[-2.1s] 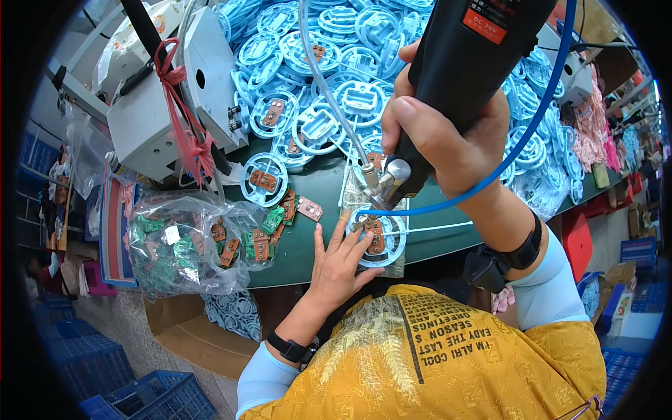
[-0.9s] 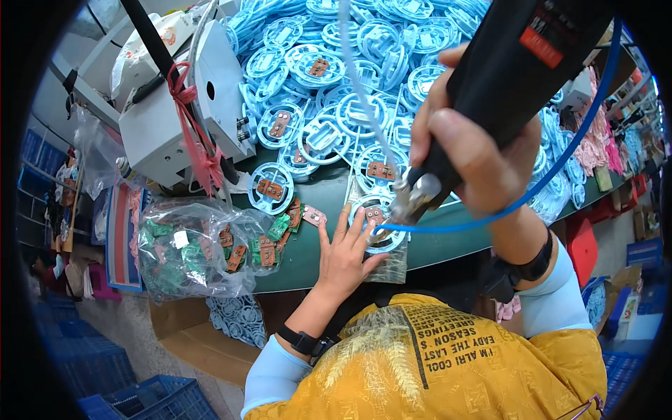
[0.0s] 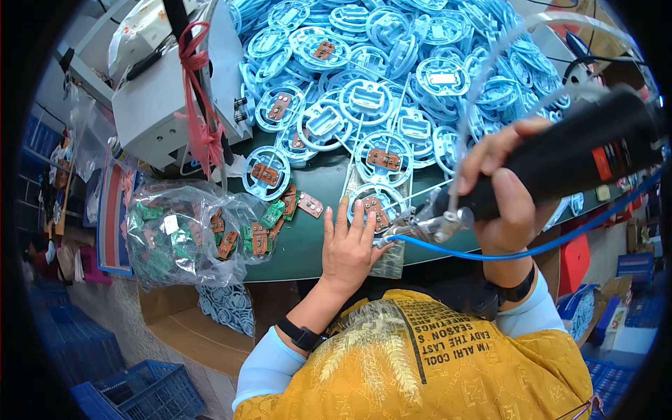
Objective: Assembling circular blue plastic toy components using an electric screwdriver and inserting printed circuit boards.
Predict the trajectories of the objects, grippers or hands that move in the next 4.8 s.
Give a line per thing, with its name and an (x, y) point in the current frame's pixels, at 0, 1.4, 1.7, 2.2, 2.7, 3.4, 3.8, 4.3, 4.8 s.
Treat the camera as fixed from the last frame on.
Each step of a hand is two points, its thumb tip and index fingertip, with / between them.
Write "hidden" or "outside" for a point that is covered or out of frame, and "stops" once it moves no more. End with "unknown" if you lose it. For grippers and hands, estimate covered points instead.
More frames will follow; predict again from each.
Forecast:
black electric screwdriver: (546, 168) (500, 103) (561, 102) (533, 61) stops
blue ring with circuit board and rod: (376, 212) hidden (377, 217) (370, 215) (362, 199) (318, 159) stops
copper-colored circuit board: (311, 205) (311, 205) (311, 205) (311, 205) (311, 205) (311, 205) (312, 205) (312, 206) (316, 221)
right hand: (496, 174)/(517, 112) (446, 129)/(457, 71) (532, 101)/(537, 60) (561, 180)/(581, 163) (373, 234)/(357, 200) (342, 175)/(326, 157) (337, 185)/(323, 157) (404, 243)/(394, 229) (410, 251)/(404, 237)

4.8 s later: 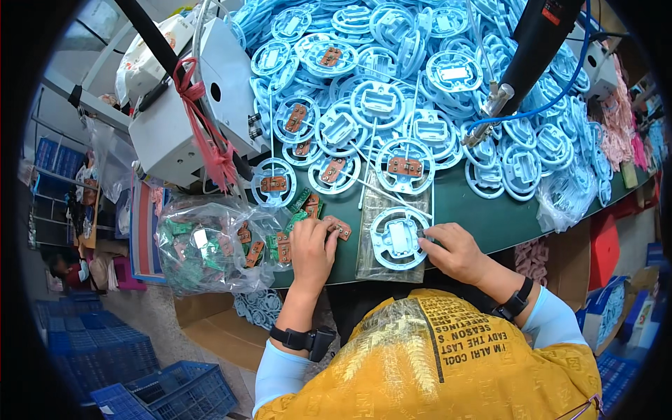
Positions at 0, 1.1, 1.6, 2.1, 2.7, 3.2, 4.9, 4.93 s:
blue plastic ring: (399, 238) (392, 239) (390, 239) (397, 238) (383, 241) (394, 238) stops
copper-colored circuit board: (337, 228) (390, 243) (390, 238) (394, 237) (383, 240) (391, 239) stops
left hand: (337, 234)/(335, 226) (385, 244)/(389, 236) (386, 243)/(390, 234) (386, 249)/(391, 233) (378, 256)/(378, 239) (400, 268)/(388, 238) stops
right hand: (431, 253)/(424, 240) (424, 255)/(414, 243) (423, 255)/(414, 242) (429, 254)/(419, 237) (559, 188)/(559, 190) (570, 192)/(569, 187) (431, 238)/(432, 230) (430, 237)/(432, 231)

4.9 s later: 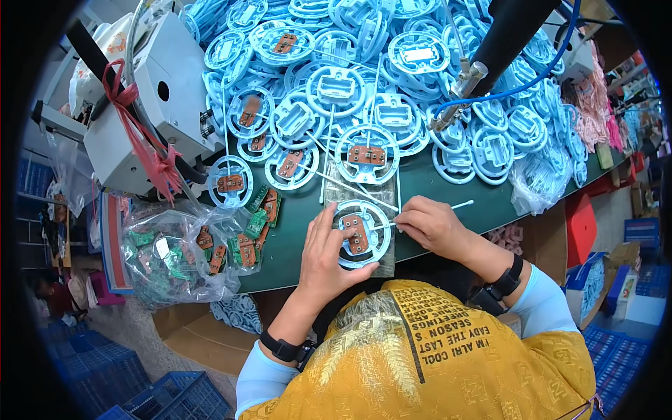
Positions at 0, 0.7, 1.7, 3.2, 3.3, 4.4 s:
black electric screwdriver: (504, 42) (504, 42) (519, 47) (462, 58) (462, 60) (504, 90)
blue plastic ring: (359, 233) (360, 235) (363, 230) (367, 230) (367, 230) (363, 206)
copper-colored circuit board: (356, 234) (356, 236) (360, 231) (365, 232) (365, 232) (363, 205)
thin pale blue rod: (424, 215) (419, 214) (410, 227) (410, 227) (410, 227) hidden
left hand: (371, 263)/(351, 231) (369, 267)/(354, 232) (372, 265)/(355, 231) (369, 269)/(358, 230) (370, 269)/(358, 230) (371, 245)/(358, 209)
right hand: (400, 228)/(401, 221) (396, 230)/(395, 224) (468, 71)/outside (364, 110)/(366, 28) (364, 110)/(366, 30) (397, 145)/(402, 40)

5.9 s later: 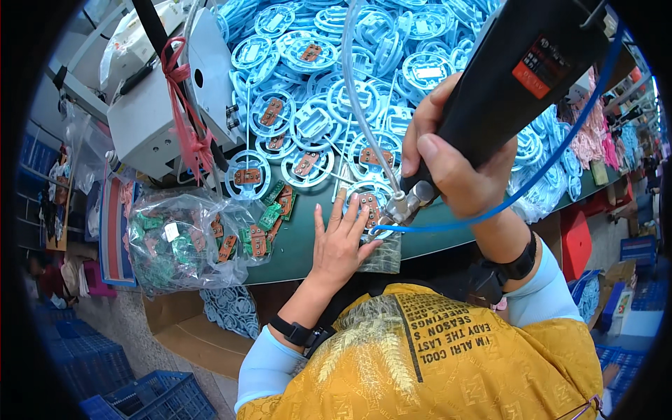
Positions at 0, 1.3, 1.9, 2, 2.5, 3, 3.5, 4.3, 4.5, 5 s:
black electric screwdriver: (491, 105) (511, 54) stops
blue plastic ring: (369, 209) (258, 160) stops
copper-colored circuit board: (369, 209) (258, 160) stops
blue plastic ring: hidden (461, 171) (461, 171) (461, 171) (446, 203) (458, 203) (370, 226) (367, 225) (365, 226) (361, 227)
copper-colored circuit board: hidden hidden (317, 226) (307, 233) (310, 234) (304, 246) (304, 247) (364, 227) stops
left hand: (375, 244)/(367, 210) (294, 219)/(282, 211) (306, 232)/(303, 236) (297, 237)/(292, 241) (315, 243)/(299, 229) (302, 249)/(298, 239) (302, 251)/(301, 242) (362, 229)/(367, 219) (362, 229)/(367, 220) (339, 239)/(341, 231)
right hand: (416, 142)/(423, 84) (484, 165)/(495, 149) (450, 219)/(455, 210) (449, 221)/(455, 202) (449, 254)/(455, 223) (477, 216)/(481, 214) (393, 225)/(395, 219) (386, 220)/(384, 212) (385, 221)/(384, 212) (419, 200)/(418, 189)

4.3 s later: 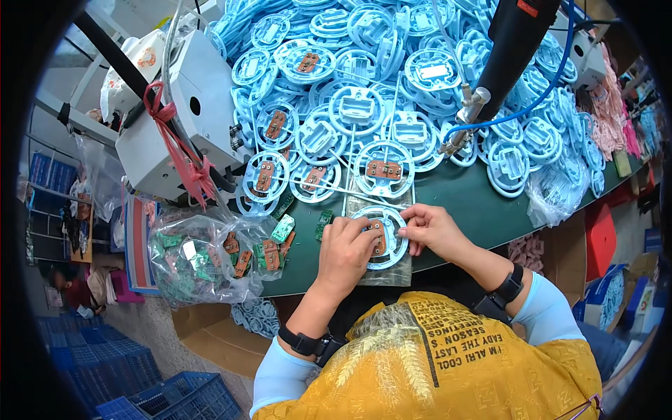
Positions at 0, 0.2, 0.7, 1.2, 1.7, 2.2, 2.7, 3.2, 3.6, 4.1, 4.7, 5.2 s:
left hand: (373, 242)/(377, 232) (373, 242)/(377, 233) (349, 254)/(350, 247) unknown
right hand: (398, 232)/(397, 221) (397, 232)/(397, 222) (431, 209)/(431, 197) (451, 211)/(448, 201) stops

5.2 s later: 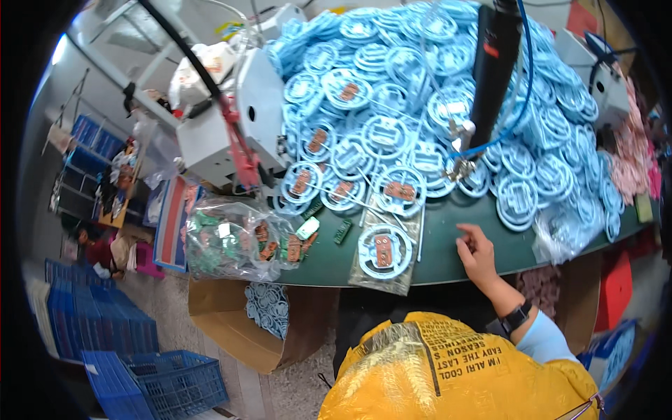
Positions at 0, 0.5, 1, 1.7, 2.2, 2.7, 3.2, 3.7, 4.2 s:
right hand: (460, 240)/(461, 227) (489, 237)/(492, 222) (528, 244)/(533, 239) (571, 228)/(572, 229) (579, 228)/(578, 224) (445, 257)/(443, 249) (422, 260)/(422, 255) stops

